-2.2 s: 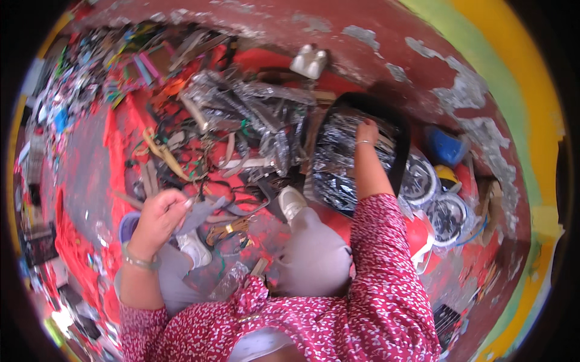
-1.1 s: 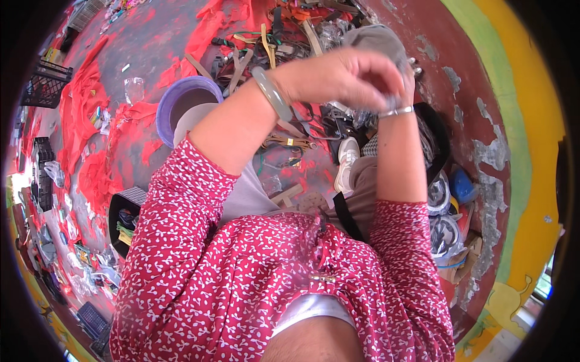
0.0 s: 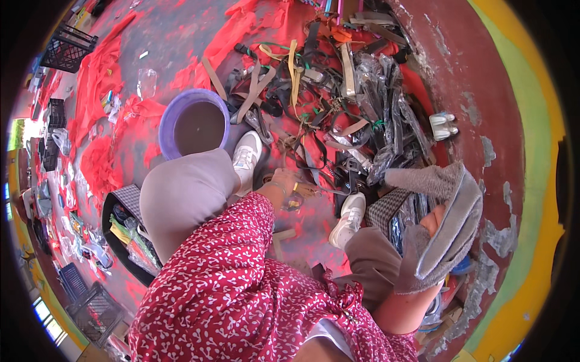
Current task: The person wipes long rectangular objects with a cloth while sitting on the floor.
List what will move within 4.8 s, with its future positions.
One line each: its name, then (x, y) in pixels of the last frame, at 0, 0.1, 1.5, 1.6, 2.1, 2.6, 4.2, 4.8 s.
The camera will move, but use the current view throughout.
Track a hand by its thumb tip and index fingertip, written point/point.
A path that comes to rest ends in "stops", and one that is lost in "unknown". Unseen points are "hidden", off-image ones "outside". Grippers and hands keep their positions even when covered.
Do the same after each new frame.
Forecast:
gray wiping cloth: (449, 213) (448, 213) (465, 208) (467, 203) (426, 153) (415, 141) (421, 160) (447, 142)
folded brown strap with yellow band: (297, 188) (297, 188) (418, 146) (425, 163) (361, 211) (380, 154) (392, 110) (410, 186)
left hand: (289, 186)/(292, 178) (288, 188)/(291, 180) (407, 128)/(429, 134) (431, 143)/(440, 139) (421, 155)/(428, 146) (398, 128)/(394, 130) (404, 94)/(395, 71) (415, 193)/(419, 165)
right hand: (463, 213)/(461, 187) (461, 212)/(460, 188) (454, 179)/(455, 183) (463, 175)/(461, 176) (453, 150)/(451, 111) (434, 138)/(439, 109) (439, 161)/(429, 128) (473, 154)/(458, 138)

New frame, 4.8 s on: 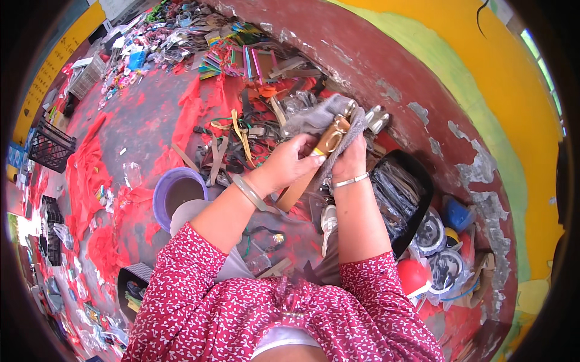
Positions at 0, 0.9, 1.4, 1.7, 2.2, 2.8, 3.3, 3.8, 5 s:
gray wiping cloth: (333, 118) (314, 128) (341, 132) (336, 133) (309, 132) (333, 123) (294, 138) (278, 151) (298, 148)
folded brown strap with yellow band: (317, 156) (283, 136) (317, 151) (316, 158) (324, 121) (300, 131) (283, 119) (259, 121) (249, 123)
left hand: (322, 157)/(320, 142) (283, 131)/(293, 139) (322, 161)/(324, 152) (322, 168)/(317, 158) (308, 156)/(300, 146) (303, 130)/(306, 120) (287, 111)/(290, 108) (250, 101)/(260, 104) (218, 89)/(224, 94)
right hand: (357, 112)/(340, 110) (321, 112)/(309, 116) (348, 114)/(336, 111) (338, 120)/(327, 117) (310, 131)/(310, 124) (346, 108)/(329, 102) (295, 139)/(288, 131) (278, 158)/(279, 129) (291, 143)/(287, 131)

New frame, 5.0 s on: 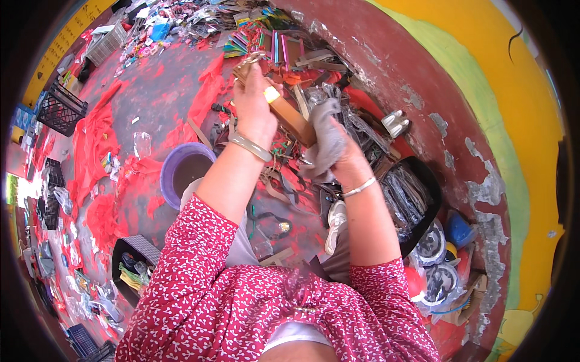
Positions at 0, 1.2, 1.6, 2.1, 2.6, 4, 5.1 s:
gray wiping cloth: (326, 138) (324, 162) (339, 122) (327, 139) (321, 140) (324, 137) (318, 148)
folded brown strap with yellow band: (281, 105) (296, 103) (285, 98) (307, 110) (294, 104) (292, 110) (286, 104)
left hand: (254, 66)/(259, 72) (290, 77)/(302, 88) (277, 74)/(284, 80) (320, 103)/(331, 107) (300, 86)/(305, 88) (286, 95)/(305, 98) (282, 91)/(296, 96)
right hand: (322, 132)/(317, 120) (331, 117)/(315, 116) (341, 131)/(337, 108) (329, 138)/(332, 120) (321, 146)/(313, 120) (333, 132)/(331, 117) (319, 131)/(318, 114)

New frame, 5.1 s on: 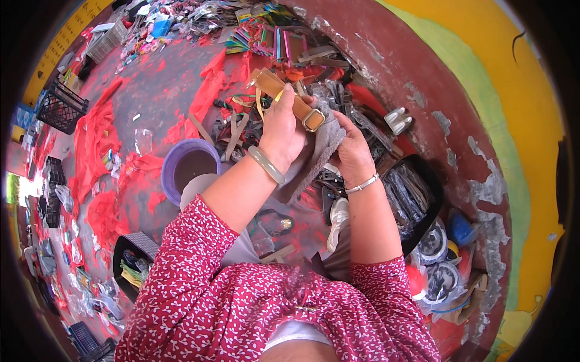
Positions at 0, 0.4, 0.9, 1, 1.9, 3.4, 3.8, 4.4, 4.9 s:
gray wiping cloth: (322, 145) (331, 138) (342, 112) (329, 127) (355, 123) (372, 129) (380, 128) (354, 132) (335, 141)
folded brown strap with yellow band: (289, 100) (299, 94) (304, 92) (309, 86) (316, 112) (322, 124) (312, 116) (293, 108) (309, 109)
left hand: (286, 87)/(300, 92) (295, 82)/(316, 89) (296, 80)/(312, 81) (311, 92)/(326, 88) (319, 106)/(331, 101) (333, 133)/(339, 122) (316, 97)/(325, 102) (288, 77)/(300, 87) (311, 84)/(316, 88)
right hand: (322, 127)/(322, 110) (338, 118)/(331, 108) (352, 112)/(345, 99) (318, 126)/(325, 104) (361, 107)/(354, 104) (384, 106)/(370, 109) (389, 111)/(381, 110) (372, 113)/(361, 108) (330, 132)/(326, 114)

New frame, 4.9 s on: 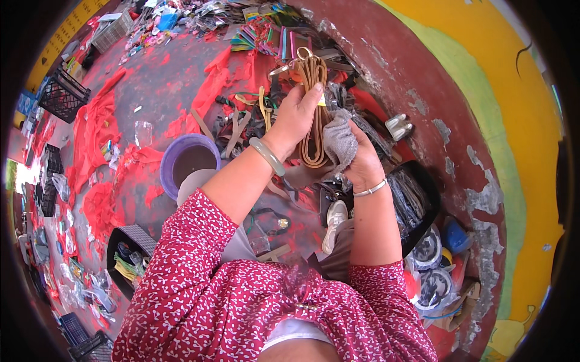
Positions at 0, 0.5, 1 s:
gray wiping cloth: (338, 143) (340, 142) (327, 135)
folded brown strap with yellow band: (314, 110) (327, 111) (303, 94)
left hand: (319, 86)/(322, 90) (334, 104)/(330, 100) (305, 77)/(304, 77)

